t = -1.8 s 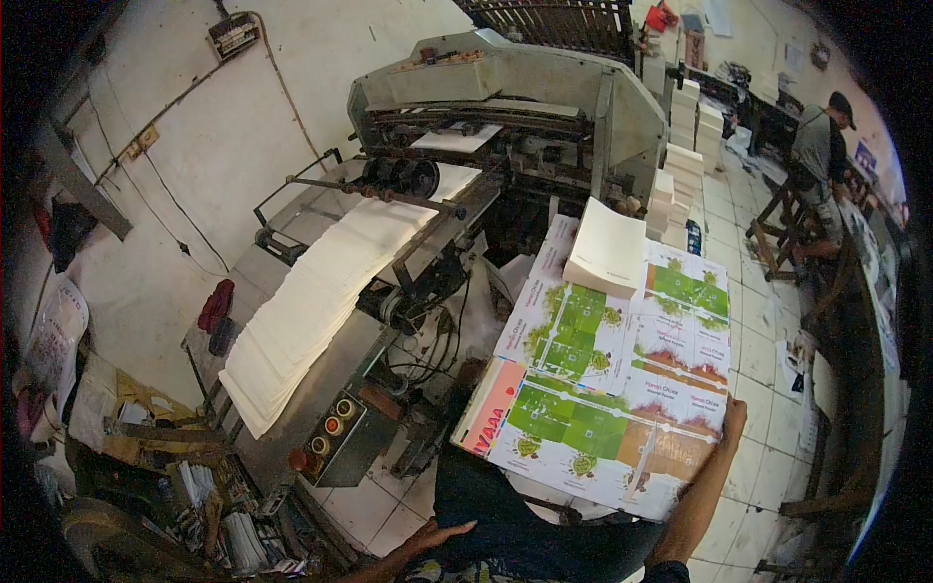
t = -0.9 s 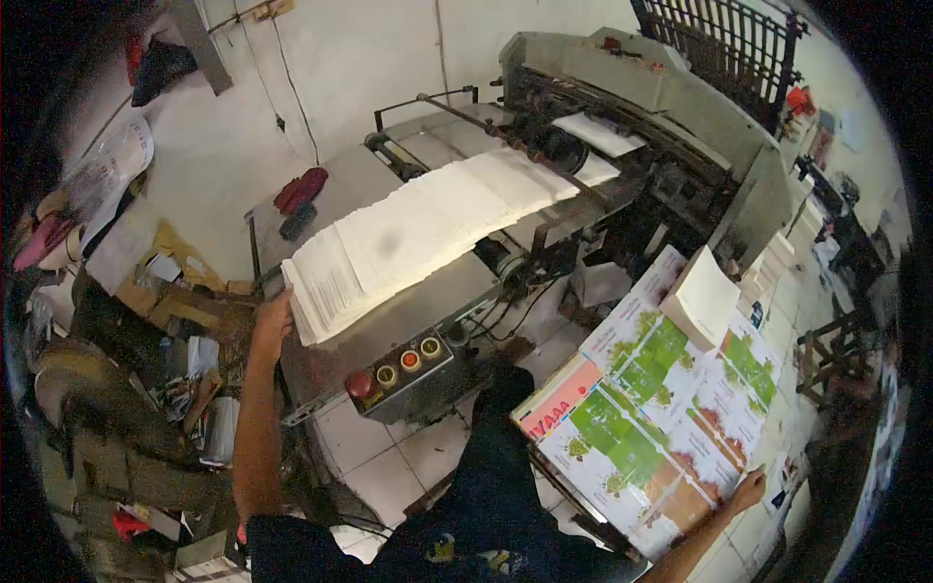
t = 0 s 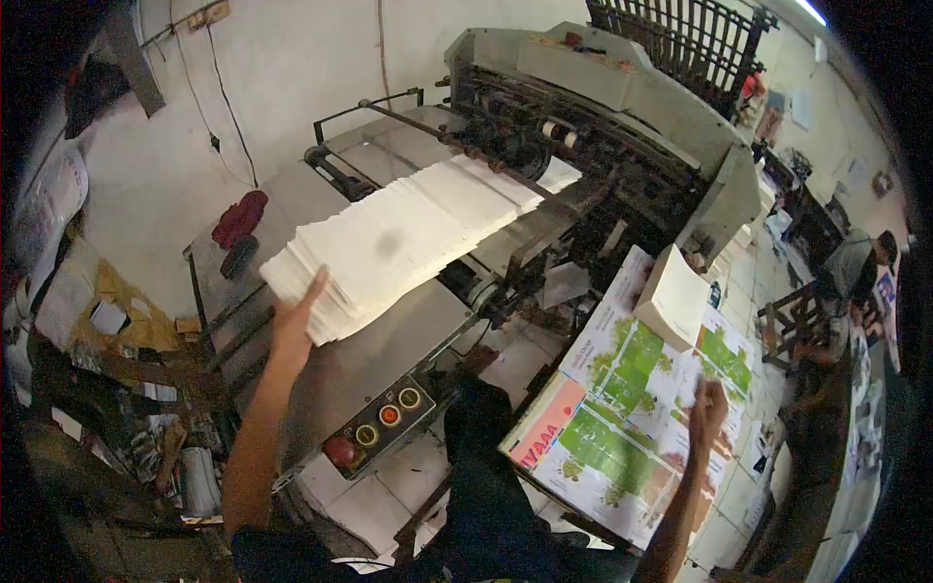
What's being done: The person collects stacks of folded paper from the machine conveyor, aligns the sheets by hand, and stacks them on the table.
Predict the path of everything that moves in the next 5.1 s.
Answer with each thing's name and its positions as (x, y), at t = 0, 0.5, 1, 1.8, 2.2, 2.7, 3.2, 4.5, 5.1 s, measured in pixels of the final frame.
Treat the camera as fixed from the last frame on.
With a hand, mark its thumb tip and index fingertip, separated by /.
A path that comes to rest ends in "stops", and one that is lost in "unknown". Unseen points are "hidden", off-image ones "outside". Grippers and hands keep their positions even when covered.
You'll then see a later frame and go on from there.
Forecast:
stack of folded cream paper: (391, 245) (383, 247) (367, 276) (336, 298) (421, 321) (620, 411) (615, 424) (597, 439) (605, 434)
left hand: (324, 272)/(309, 269) (347, 267)/(328, 262) (322, 315)/(306, 298) (343, 308)/(328, 285) (393, 403)/(397, 357) (598, 465)/(616, 417) (605, 465)/(611, 426) (619, 467)/(662, 409) (651, 462)/(653, 419)
right hand: (701, 379)/(699, 387) (437, 200)/(472, 179) (350, 282)/(390, 255) (396, 297)/(418, 262) (599, 402)/(562, 357) (657, 480)/(681, 447) (679, 483)/(738, 421) (635, 491)/(696, 412) (658, 469)/(668, 435)

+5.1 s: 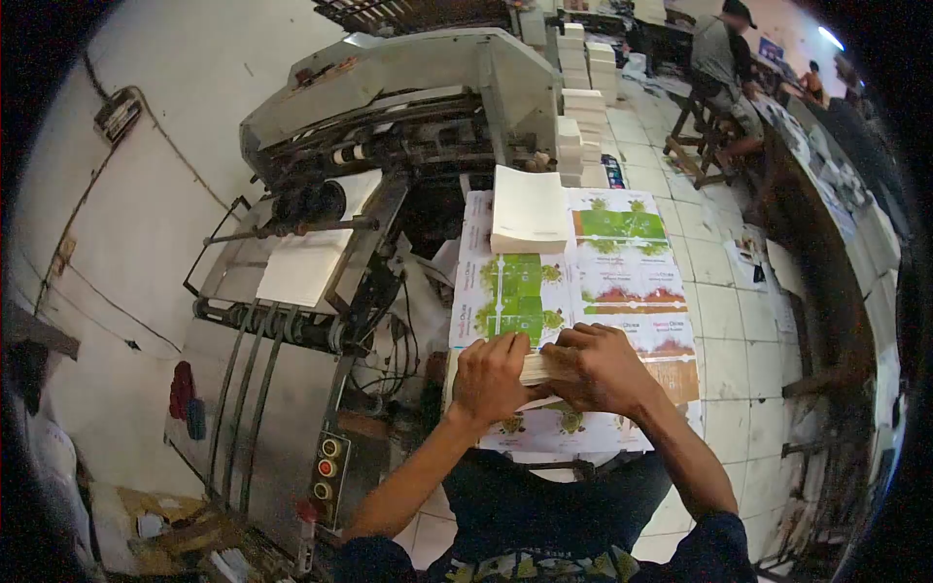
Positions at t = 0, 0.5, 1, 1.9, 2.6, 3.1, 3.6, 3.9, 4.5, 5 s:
stack of folded cream paper: (536, 370) (543, 366) (557, 372) (560, 375) (574, 359) (557, 349) (566, 362) (566, 352) (536, 370) (562, 379)
left hand: (553, 383)/(522, 345) (533, 379)/(492, 353) (523, 386)/(497, 352) (493, 403)/(476, 373) (506, 408)/(473, 371) (496, 406)/(468, 373) (497, 389)/(471, 360) (508, 381)/(481, 352) (442, 392)/(458, 379) (504, 411)/(484, 377)
right hand: (559, 387)/(549, 350) (588, 379)/(586, 344) (619, 381)/(608, 339) (656, 318)/(620, 302) (478, 372)/(500, 321) (455, 385)/(478, 344) (486, 387)/(502, 341) (494, 398)/(513, 343) (671, 288)/(641, 279) (645, 349)/(622, 333)

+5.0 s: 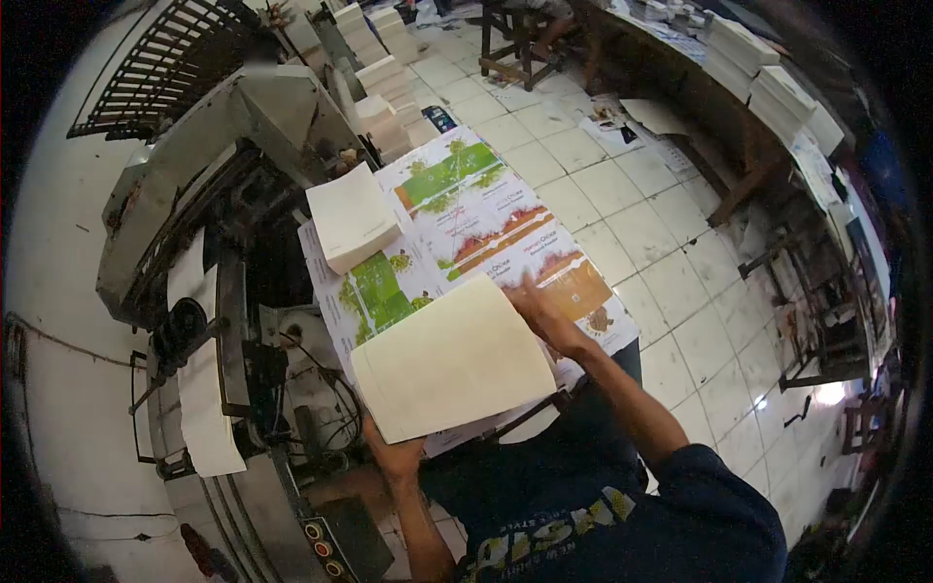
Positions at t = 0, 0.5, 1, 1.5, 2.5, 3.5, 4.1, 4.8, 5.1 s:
stack of folded cream paper: (455, 360) (459, 357) (440, 375) (443, 372) (452, 361) (440, 370) (438, 364) (442, 368) (434, 372)
left hand: (428, 415)/(393, 393) (422, 415)/(378, 390) (428, 402)/(379, 379) (445, 401)/(374, 385) (462, 386)/(410, 329) (459, 368)/(418, 354) (454, 376)/(399, 366) (440, 385)/(387, 390) (423, 417)/(374, 378)
right hand: (511, 292)/(485, 285) (514, 274)/(486, 263) (407, 331)/(418, 280) (475, 406)/(417, 331) (494, 384)/(434, 317) (432, 348)/(450, 335) (456, 315)/(466, 311) (490, 277)/(491, 291) (492, 282)/(496, 293)

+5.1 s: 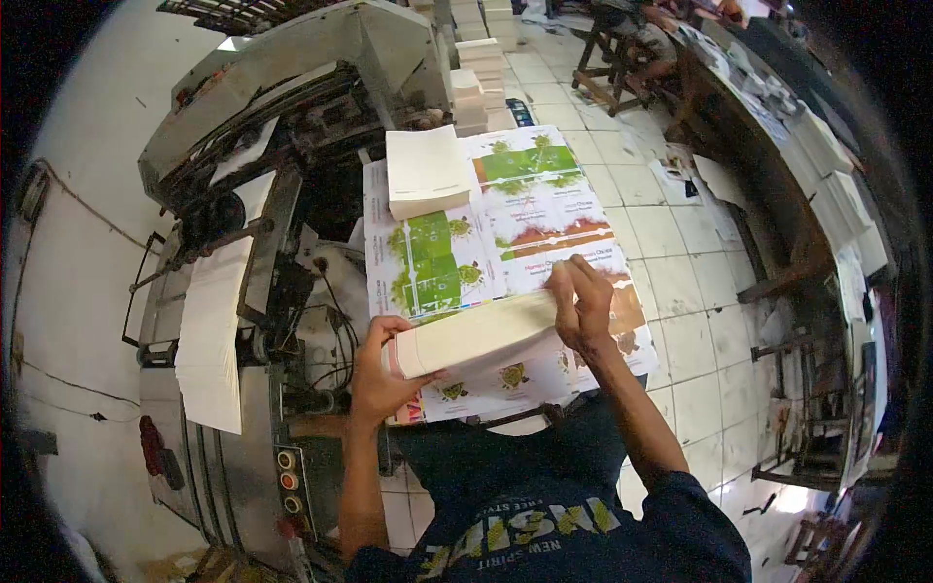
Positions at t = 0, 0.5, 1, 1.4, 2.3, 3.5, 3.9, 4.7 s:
left hand: (447, 376)/(413, 323) (452, 367)/(409, 310) (452, 365)/(423, 337) (449, 376)/(417, 334) (448, 366)/(425, 339) (442, 372)/(431, 346) (449, 375)/(431, 341) (477, 370)/(442, 344)
right hand: (561, 268)/(558, 281) (531, 321)/(549, 211) (517, 344)/(498, 303) (506, 370)/(526, 296) (521, 368)/(543, 295) (543, 313)/(520, 270) (561, 301)/(519, 287) (574, 251)/(524, 294)

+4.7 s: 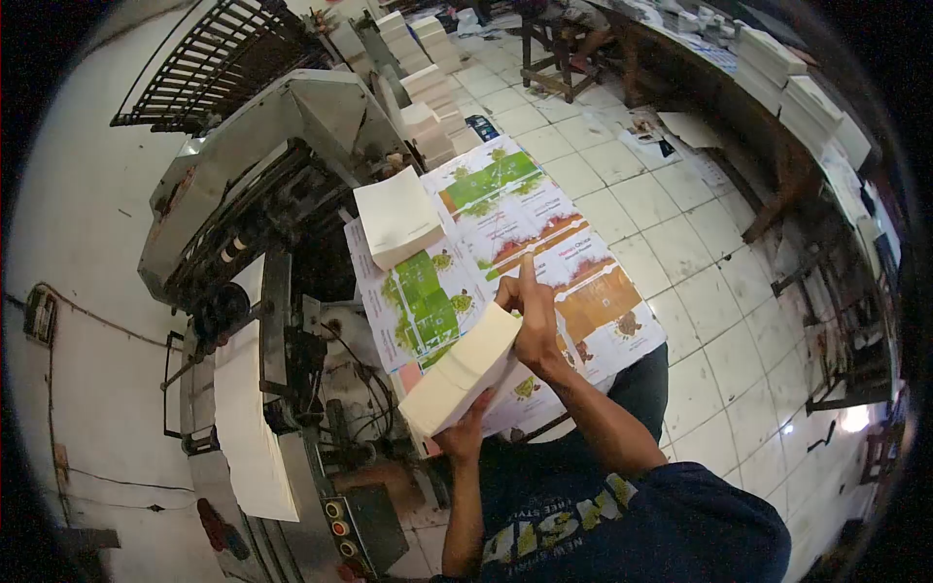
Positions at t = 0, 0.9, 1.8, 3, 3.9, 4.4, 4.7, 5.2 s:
stack of folded cream paper: (464, 372) (433, 360) (461, 343) (536, 318) (387, 207) stops
left hand: (486, 390)/(447, 375) (469, 394)/(413, 387) (469, 376)/(442, 353) (445, 283)/(422, 266) (393, 247)/(362, 220) (355, 228)/(362, 226) (360, 229)/(362, 226) (347, 236)/(355, 235)
right hand: (529, 259)/(499, 312) (507, 304)/(501, 320) (526, 358)/(514, 312) (553, 319)/(559, 293) (390, 186)/(391, 193) (392, 192)/(394, 197) (393, 194)/(409, 185) (402, 165)/(434, 183)

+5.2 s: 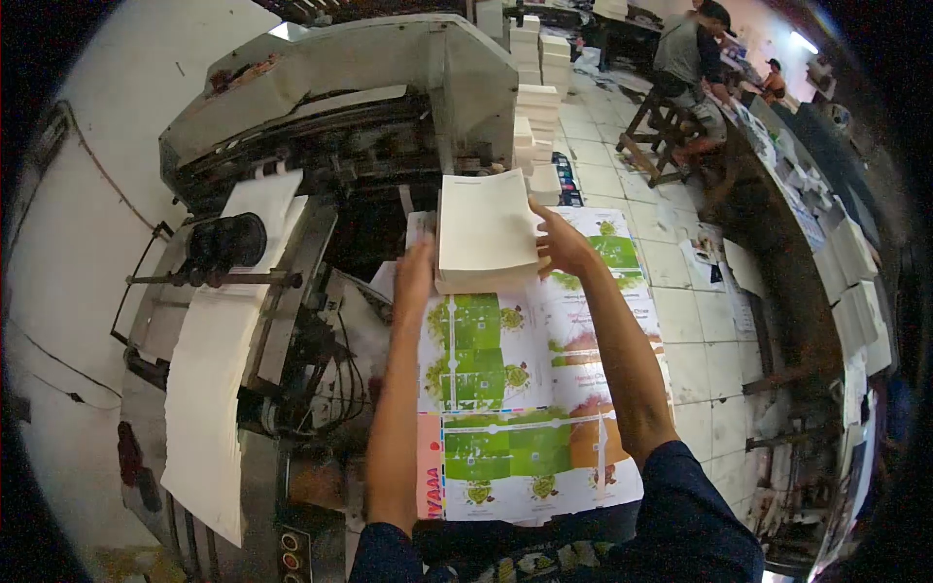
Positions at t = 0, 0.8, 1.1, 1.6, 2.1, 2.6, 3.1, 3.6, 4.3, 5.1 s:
stack of folded cream paper: (208, 396) (208, 396) (208, 396) (208, 396) (208, 394) (202, 377) (205, 366) (213, 328) (207, 395) (375, 452)
left hand: (423, 236)/(428, 236) (503, 279)/(438, 252) (504, 306)/(414, 273) (226, 518)/(206, 503) (180, 474)/(182, 458) (156, 455)/(165, 432) (151, 419)/(167, 400) (189, 338)/(186, 350) (191, 408)/(177, 414) (341, 570)/(279, 484)
right hand: (529, 196)/(537, 225) (519, 232)/(521, 239) (553, 324)/(573, 295) (570, 376)/(592, 343) stops

